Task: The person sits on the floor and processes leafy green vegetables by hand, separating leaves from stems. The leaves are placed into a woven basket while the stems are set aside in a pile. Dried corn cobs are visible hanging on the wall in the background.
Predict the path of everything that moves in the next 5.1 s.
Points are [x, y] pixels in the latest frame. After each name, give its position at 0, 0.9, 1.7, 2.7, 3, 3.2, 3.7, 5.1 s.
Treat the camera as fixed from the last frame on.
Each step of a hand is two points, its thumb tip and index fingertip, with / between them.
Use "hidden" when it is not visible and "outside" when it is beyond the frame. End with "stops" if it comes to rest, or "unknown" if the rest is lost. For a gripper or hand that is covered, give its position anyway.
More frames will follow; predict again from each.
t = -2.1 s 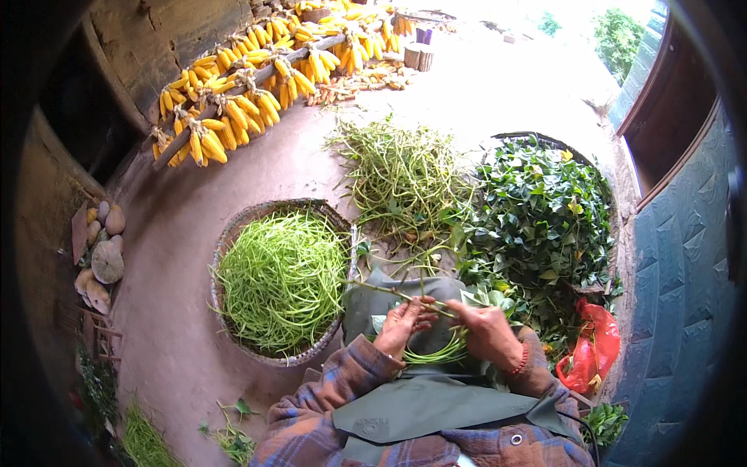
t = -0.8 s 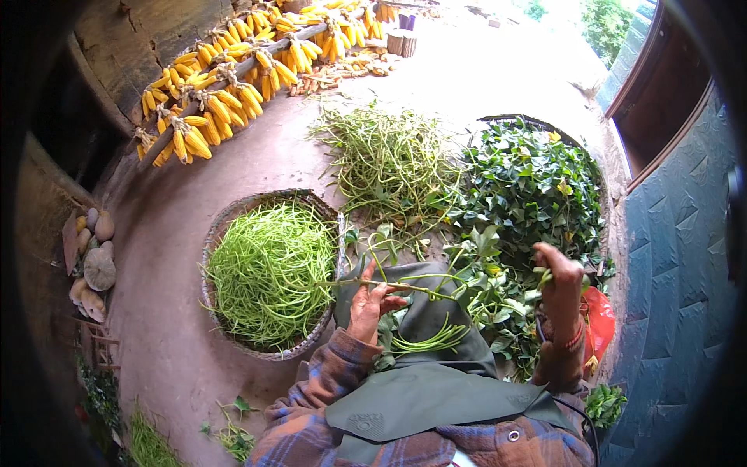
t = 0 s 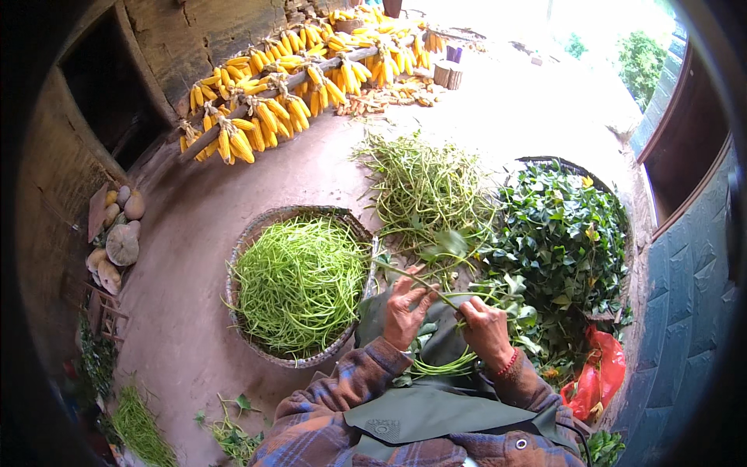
long green vine stem: [430, 288] [447, 257] [462, 265] [441, 326] [427, 335] [444, 320] [433, 330] [437, 334]
bunch of leafy stalks: [496, 306] [500, 302] [509, 303] [500, 327] [497, 323] [505, 316] [506, 320] [503, 334]
left hand: [436, 297]/[434, 282] [457, 278]/[467, 265] [452, 316]/[460, 307] [401, 367]/[411, 349] [448, 357]/[466, 324] [452, 333]/[459, 326] [455, 340]/[448, 352] [459, 357]/[469, 350]
right hand: [463, 316]/[465, 315] [485, 302]/[491, 299] [497, 304]/[504, 302] [479, 342]/[480, 340] [464, 352]/[471, 346] [481, 341]/[481, 336] [473, 345]/[483, 345] [474, 351]/[477, 339]

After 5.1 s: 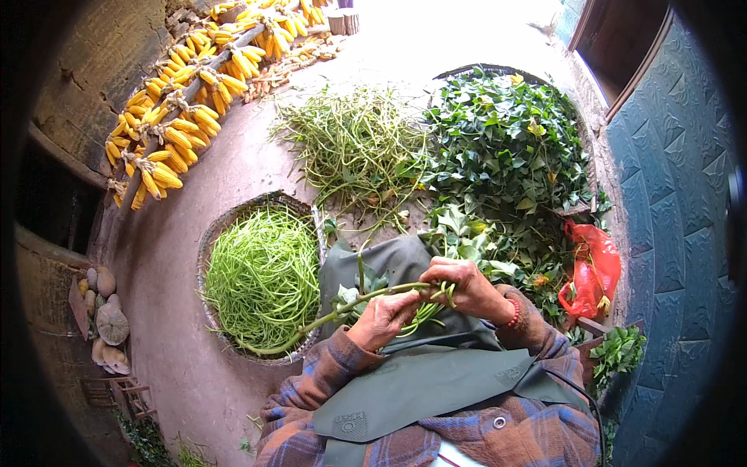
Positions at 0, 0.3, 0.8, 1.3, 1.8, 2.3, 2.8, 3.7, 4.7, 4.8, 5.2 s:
long green vine stem: [379, 292] [404, 227] [417, 231] [390, 277] [391, 296] [388, 283] [391, 287] [380, 237] [371, 211] [372, 214] [394, 222]
bunch of leafy stalks: [453, 269] [468, 264] [486, 246] [463, 266] [460, 259] [451, 295] [459, 277] [458, 238] [450, 229] [451, 228] [463, 219]
left hand: [416, 306]/[425, 295] [420, 311]/[427, 303] [413, 310]/[410, 290] [414, 306]/[414, 292] [410, 304]/[413, 290] [410, 303]/[409, 290] [418, 309]/[422, 298] [454, 259]/[456, 249] [395, 227]/[386, 222] [389, 224]/[386, 221] [381, 216]/[392, 232]
right hand: [427, 297]/[424, 283] [443, 271]/[441, 271] [466, 245]/[471, 240] [431, 280]/[424, 270] [442, 277]/[441, 273] [430, 304]/[425, 291] [445, 285]/[453, 280] [429, 241]/[433, 230] [428, 236]/[430, 234] [428, 234]/[430, 232] [441, 236]/[439, 235]

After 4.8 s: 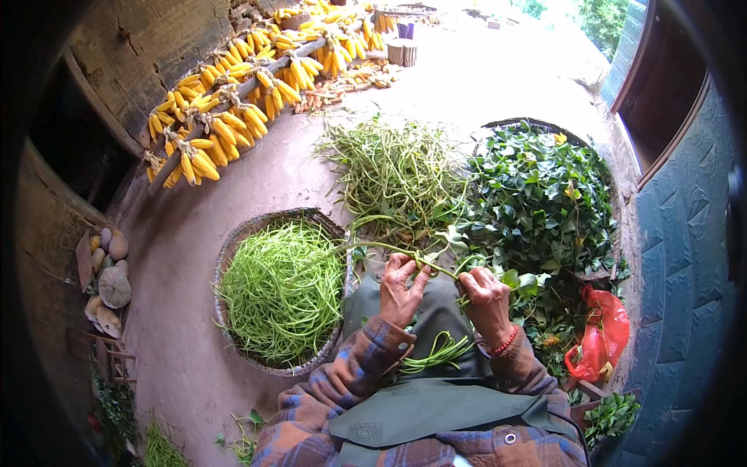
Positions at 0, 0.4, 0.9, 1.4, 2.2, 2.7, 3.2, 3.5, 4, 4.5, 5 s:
long green vine stem: [414, 257] [433, 268] [462, 240] [459, 220] [414, 231] [447, 240] [488, 214] [484, 207] [476, 220] [468, 206] [516, 219]
bunch of leafy stalks: [484, 284] [497, 276] [532, 271] [502, 284] [503, 285] [508, 295] [533, 292] [522, 268] [520, 256] [511, 283] [544, 277]
bunch of leafy stalks: hidden hidden [381, 293] [444, 272] [470, 282] [444, 276] [341, 218] [462, 283] [474, 280] [467, 268] [409, 242]
left hand: [429, 270]/[425, 266] [422, 261]/[428, 277] [343, 235]/[351, 248] [452, 246]/[455, 227] [481, 266]/[481, 266] [463, 271]/[457, 267] [366, 196]/[369, 193] [485, 263]/[495, 251] [498, 275]/[506, 258] [489, 240]/[480, 240] [412, 191]/[414, 206]
right hand: [462, 285]/[465, 284] [474, 290]/[473, 288] [520, 278]/[520, 273] [490, 271]/[493, 267] [499, 279]/[497, 276] [492, 293]/[495, 291] [522, 275]/[525, 275] [502, 258]/[502, 259] [496, 247]/[498, 241] [498, 280]/[502, 277] [544, 265]/[543, 265]

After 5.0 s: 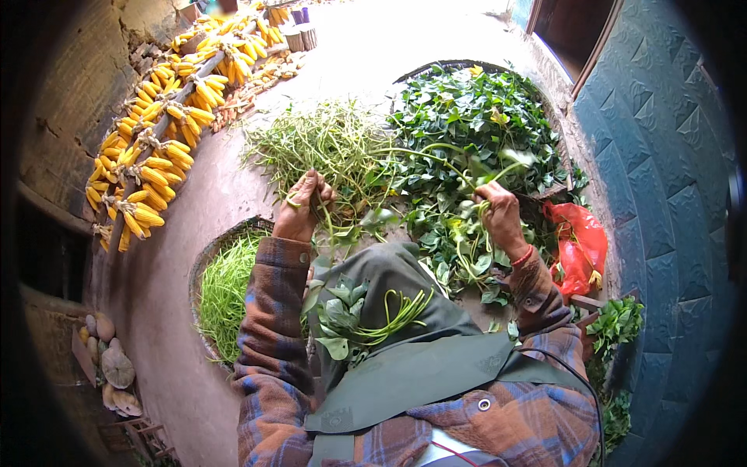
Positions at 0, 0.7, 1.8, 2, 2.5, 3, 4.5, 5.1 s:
long green vine stem: [432, 160] [390, 154] [391, 177] [405, 157] [407, 174] [408, 192] [380, 170] [382, 176]
bunch of leafy stalks: [481, 208] [468, 219] [461, 220] [475, 220] [458, 216] [455, 219] [444, 226] [444, 220]
bunch of leafy stalks: [327, 219] [375, 204] [315, 200] [318, 209] [398, 225] [407, 230] [384, 207] [394, 214]
left hand: [313, 171]/[320, 184] [385, 169]/[384, 158] [346, 161]/[344, 165] [291, 156]/[294, 162] [414, 201]/[413, 186] [422, 210]/[421, 209] [399, 182]/[402, 176] [416, 206]/[408, 200]
right hand: [477, 196]/[476, 196] [452, 215]/[454, 212] [444, 228]/[446, 223] [461, 214]/[464, 211] [434, 212]/[436, 210] [435, 220]/[437, 217] [431, 229]/[431, 220] [439, 217]/[436, 213]

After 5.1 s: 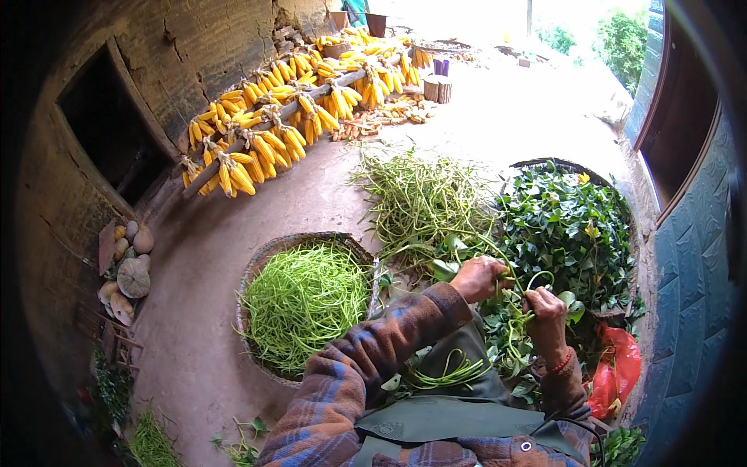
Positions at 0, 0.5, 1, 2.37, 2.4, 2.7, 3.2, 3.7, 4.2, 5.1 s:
long green vine stem: [496, 250] [506, 242] [504, 248] [506, 276] [505, 276] [528, 263] [533, 253] [507, 286] [475, 274] [497, 268]
bunch of leafy stalks: [531, 306] [543, 315] [534, 289] [532, 297] [532, 297] [550, 293] [549, 282] [540, 275] [549, 308] [524, 297]
bunch of leafy stalks: [490, 286] [426, 243] [464, 281] [487, 300] [486, 300] [466, 270] [485, 302] [481, 298] [458, 280] [448, 253]
left hand: [511, 286]/[505, 278] [447, 225]/[452, 227] [467, 238]/[472, 246] [508, 280]/[504, 283] [508, 278]/[504, 282] [471, 213]/[469, 223] [504, 278]/[501, 277] [497, 273]/[495, 270] [454, 238]/[456, 237] [473, 249]/[468, 239]
right hand: [528, 302]/[527, 298] [543, 297]/[542, 298] [525, 284]/[527, 266] [513, 288]/[512, 272] [514, 287]/[512, 274] [543, 285]/[545, 281] [539, 259]/[536, 257] [538, 253]/[535, 245] [554, 289]/[549, 287] [515, 279]/[519, 280]

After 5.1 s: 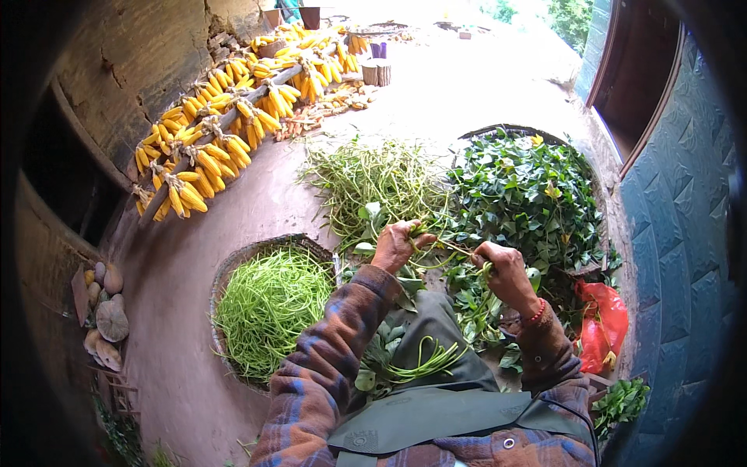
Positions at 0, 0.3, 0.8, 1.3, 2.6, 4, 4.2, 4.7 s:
long green vine stem: [455, 248] [480, 232] [471, 226] [453, 247] [469, 245] [481, 259] [460, 247] [449, 268]
bunch of leafy stalks: [488, 274] [521, 261] [480, 267] [471, 275] [495, 270] [499, 252] [491, 257] [512, 240]
bunch of leafy stalks: [403, 239] [374, 260] [440, 277] [445, 277] [454, 278] [462, 276] [443, 271] [435, 272]
left hand: [428, 231]/[421, 222] [367, 220]/[368, 222] [443, 253]/[449, 261] [457, 265]/[460, 269] [457, 256]/[457, 256] [483, 267]/[480, 269] [463, 257]/[462, 259] [454, 261]/[451, 259]
right hand: [475, 257]/[480, 257] [513, 245]/[511, 254] [463, 255]/[477, 230] [462, 264]/[461, 256] [487, 252]/[484, 246] [481, 239]/[476, 243] [469, 255]/[463, 252] [477, 244]/[471, 243]

